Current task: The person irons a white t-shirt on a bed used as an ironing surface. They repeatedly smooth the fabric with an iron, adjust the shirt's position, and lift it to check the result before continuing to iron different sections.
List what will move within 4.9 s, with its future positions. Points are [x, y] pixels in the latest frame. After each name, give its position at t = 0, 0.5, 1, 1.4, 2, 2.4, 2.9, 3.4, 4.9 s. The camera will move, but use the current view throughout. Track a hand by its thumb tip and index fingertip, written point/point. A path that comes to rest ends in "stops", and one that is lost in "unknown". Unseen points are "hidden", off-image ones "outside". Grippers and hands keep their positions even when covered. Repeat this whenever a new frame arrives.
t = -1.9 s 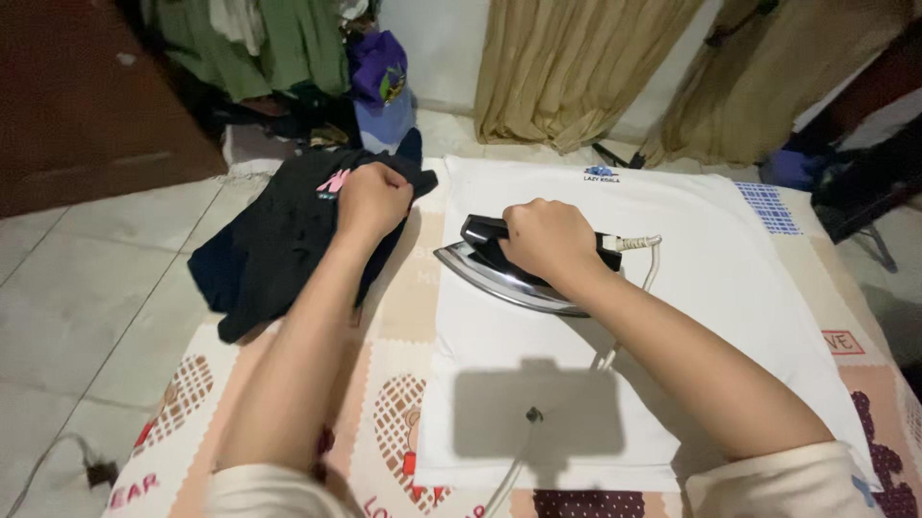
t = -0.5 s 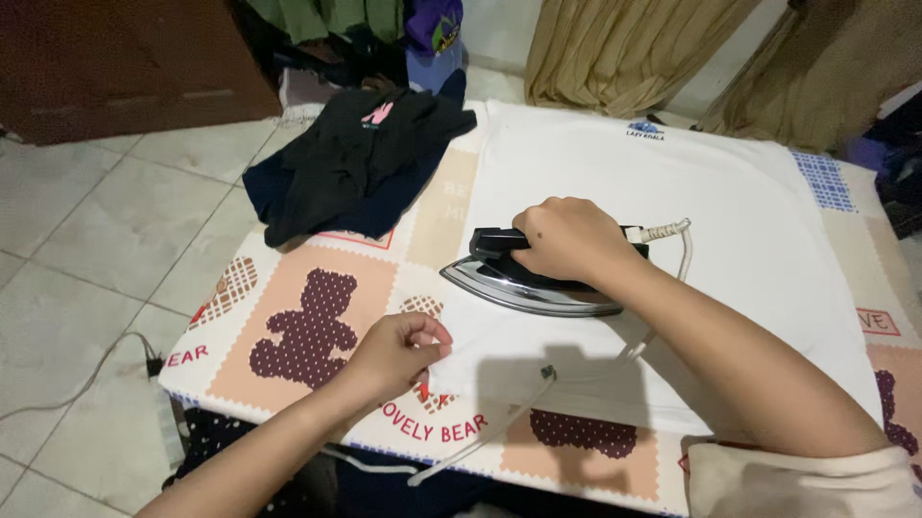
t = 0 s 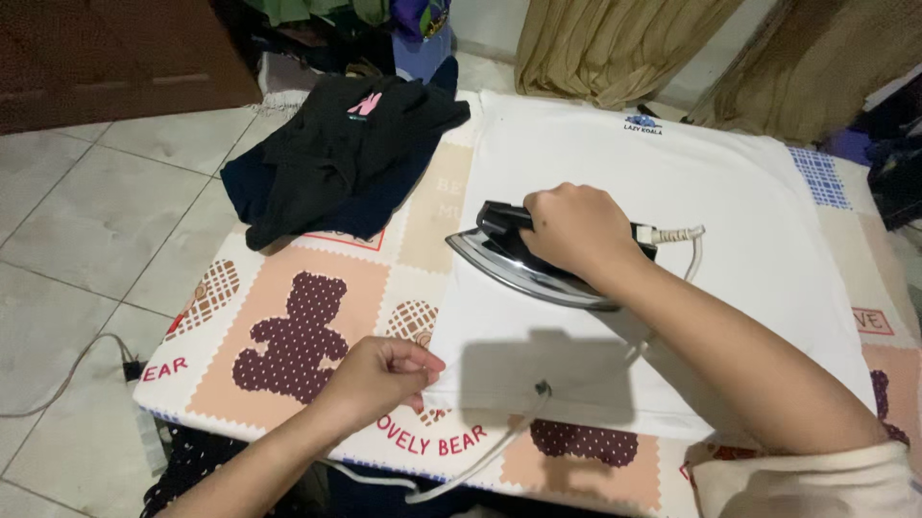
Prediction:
black and silver clothes iron: [542, 260] [544, 310] [549, 320] [549, 347] [551, 316] [552, 369] [545, 272] [566, 220] [601, 207]
white t-shirt with koala logo: [641, 270] [641, 265] [641, 255] [637, 251] [643, 269] [650, 276] [640, 278] [646, 292] [637, 292]
left hand: [432, 377]/[441, 373] [439, 400]/[440, 397] [438, 405]/[439, 399] [458, 196]/[435, 192] [488, 150]/[473, 135] [490, 151]/[474, 137] [491, 148]/[476, 135] [486, 148]/[468, 137] [486, 148]/[466, 143]
right hand: [529, 235]/[540, 226] [527, 278]/[542, 271] [532, 304]/[548, 303] [531, 352]/[544, 335] [530, 304]/[541, 291] [538, 378]/[551, 366] [533, 248]/[546, 243] [562, 180]/[577, 180] [590, 161]/[613, 164]

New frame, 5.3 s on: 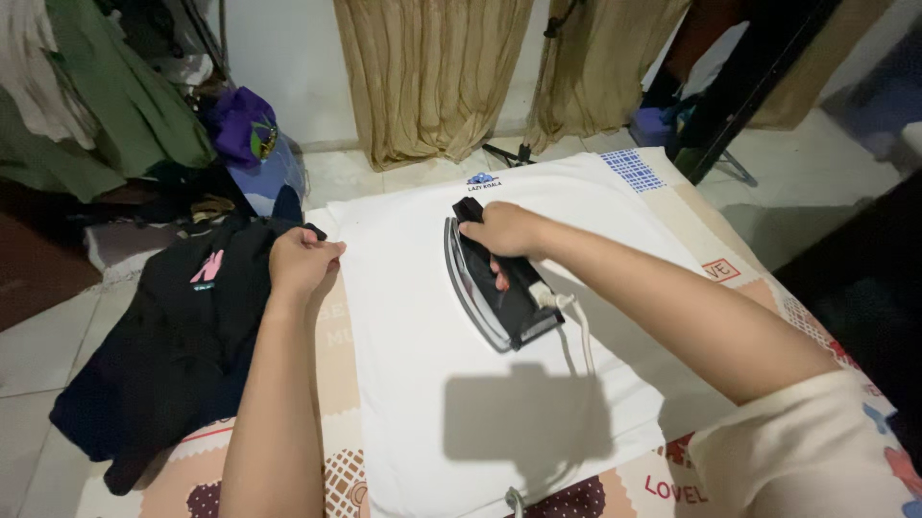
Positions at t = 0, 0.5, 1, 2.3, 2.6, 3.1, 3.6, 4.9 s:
black and silver clothes iron: [497, 283] [481, 287] [456, 266] [414, 269] [401, 265] [396, 263] [450, 283] [497, 228]
white t-shirt with koala logo: [533, 331] [531, 327] [537, 325] [548, 329] [532, 325] [534, 328] [525, 330] [503, 319]
left hand: [341, 244]/[318, 247] [335, 249]/[327, 247] [339, 242]/[342, 241] [347, 202]/[340, 204] [424, 230]/[369, 209] [407, 238]/[400, 188] [479, 248]/[446, 230] [524, 196]/[494, 188]
right hand: [463, 224]/[488, 252] [449, 225]/[476, 257] [426, 200]/[448, 208] [412, 166]/[437, 206] [487, 227]/[499, 198] [519, 218]/[521, 195] [574, 204]/[568, 188] [590, 179]/[600, 184]

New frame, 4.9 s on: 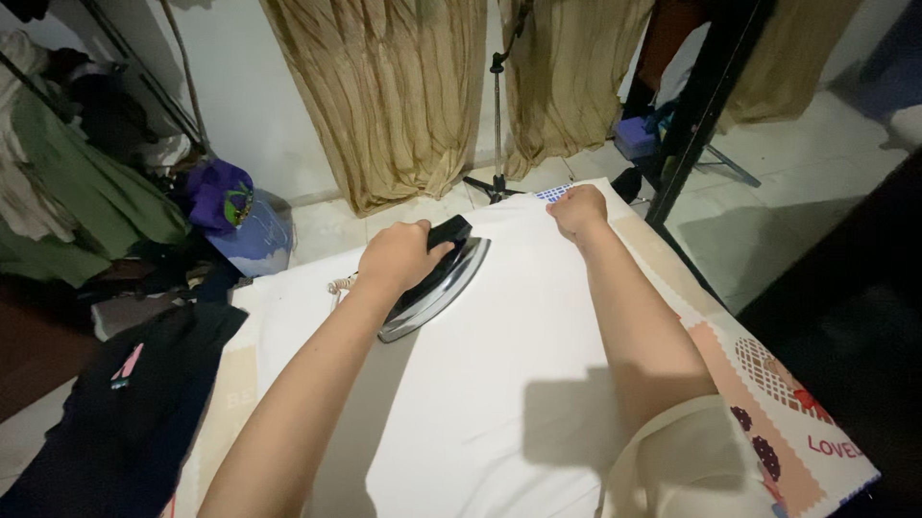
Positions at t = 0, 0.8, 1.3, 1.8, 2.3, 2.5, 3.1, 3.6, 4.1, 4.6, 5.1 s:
black and silver clothes iron: [432, 281] [465, 263] [484, 258] [494, 261] [493, 263] [494, 267] [490, 267] [483, 279] [421, 278] [473, 259] [441, 292]
left hand: [450, 248]/[422, 241] [487, 229]/[461, 222] [509, 228]/[486, 219] [516, 230]/[497, 222] [514, 228]/[495, 222] [514, 239]/[494, 230] [508, 238]/[490, 229] [508, 259]/[488, 246] [433, 235]/[409, 235] [492, 227]/[472, 220] [456, 253]/[433, 248]

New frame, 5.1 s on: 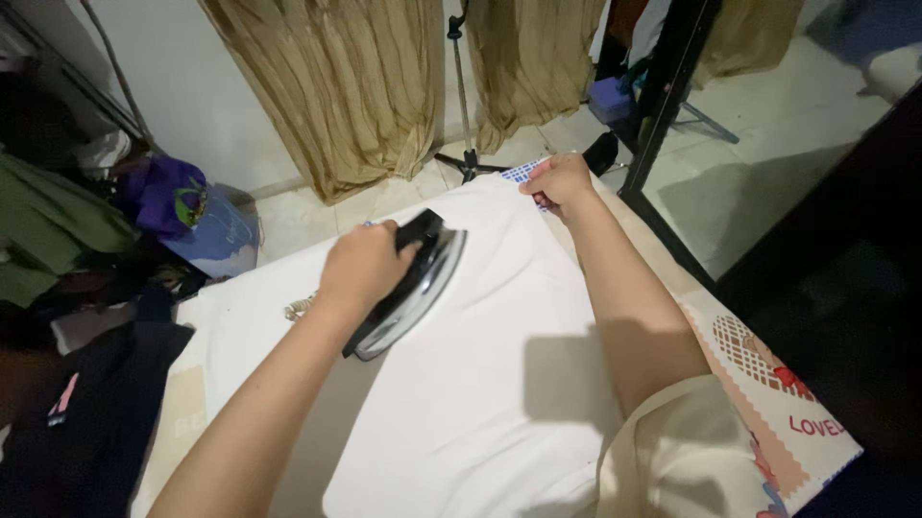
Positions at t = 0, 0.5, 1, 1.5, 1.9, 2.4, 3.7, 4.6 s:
black and silver clothes iron: [405, 288] [445, 265] [463, 267] [473, 277] [483, 289] [492, 309] [155, 492] [142, 507]
white t-shirt with koala logo: [429, 367] [430, 364] [437, 366] [438, 366] [442, 370] [440, 373] [407, 391] [407, 391]
left hand: [416, 247]/[392, 242] [461, 224]/[436, 222] [487, 228]/[464, 221] [502, 240]/[481, 231] [518, 255]/[494, 242] [532, 281]/[508, 265] [183, 374]/[181, 395] [171, 309]/[152, 298]
right hand: [521, 188]/[531, 177] [537, 221]/[563, 235] [548, 230]/[568, 247] [569, 249]/[586, 278] [589, 273]/[605, 296] [602, 315]/[619, 312] [389, 382]/[415, 347] [355, 370]/[368, 358]

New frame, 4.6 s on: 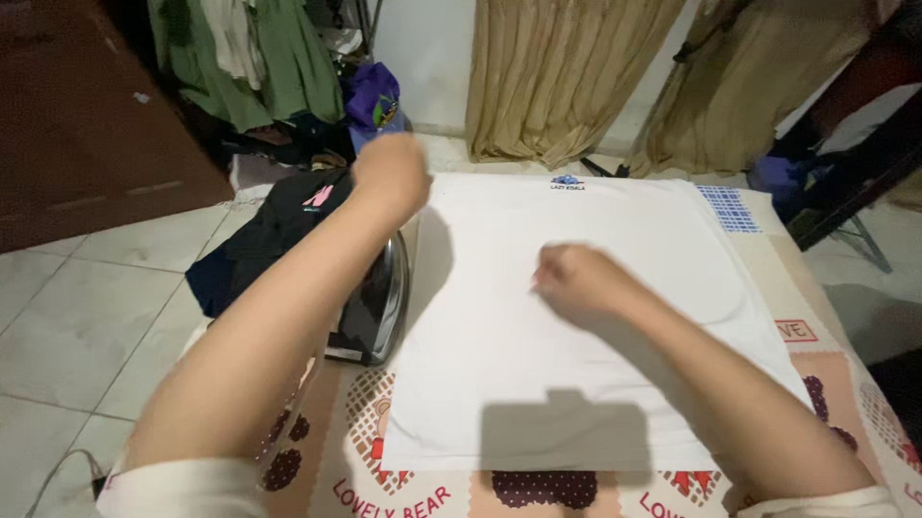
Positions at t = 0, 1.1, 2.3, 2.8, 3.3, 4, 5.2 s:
white t-shirt with koala logo: [583, 314] [578, 315] [578, 281] [556, 273] [558, 273] [563, 275] [546, 280]
left hand: [417, 175]/[405, 162] [456, 187]/[443, 185] [435, 164]/[428, 156] [626, 295]/[632, 269] [634, 311]/[638, 272] [675, 409]/[705, 354] [759, 353]/[745, 304]
right hand: [538, 282]/[546, 279] [728, 221]/[736, 240] [731, 211]/[735, 225] [730, 279]/[745, 289] [756, 308]/[769, 307] [783, 378]/[783, 360] [728, 232]/[738, 241]

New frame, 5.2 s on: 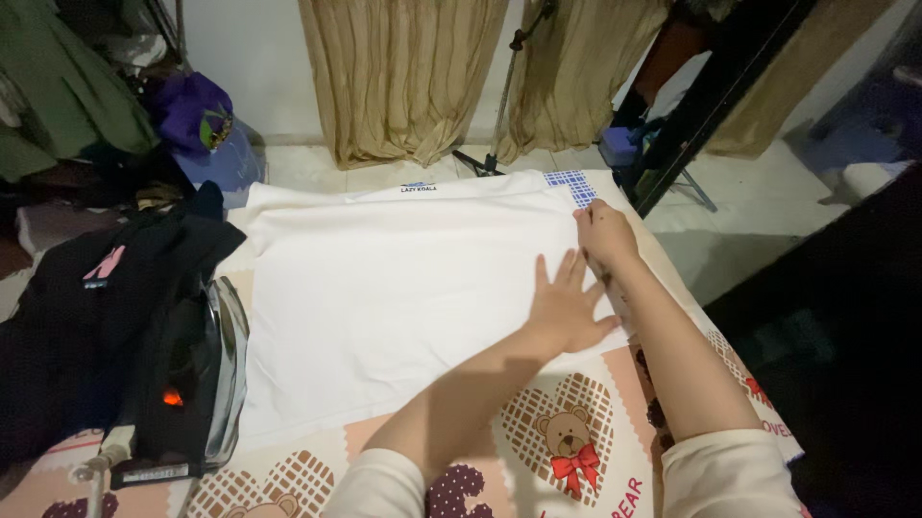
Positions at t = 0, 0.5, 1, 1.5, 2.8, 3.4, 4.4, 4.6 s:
black and silver clothes iron: [187, 381] [187, 381] [187, 381] [187, 381] [394, 221] [380, 306] [344, 325] [319, 316]
white t-shirt with koala logo: [421, 291] [429, 286] [447, 278] [438, 282] [387, 322] [387, 322] [428, 284] [414, 281]
left hand: [616, 320]/[600, 276] [495, 276]/[465, 238] [406, 300]/[368, 270] [425, 343]/[395, 296] [387, 505]/[413, 479] [259, 340]/[240, 357] [276, 246]/[257, 250] [281, 248]/[266, 248]
right hand: [576, 209]/[586, 216] [549, 211]/[566, 205] [447, 275]/[452, 235] [270, 266]/[288, 259] [394, 128]/[419, 132] [336, 262]/[368, 245] [311, 309]/[371, 285] [287, 300]/[349, 281]

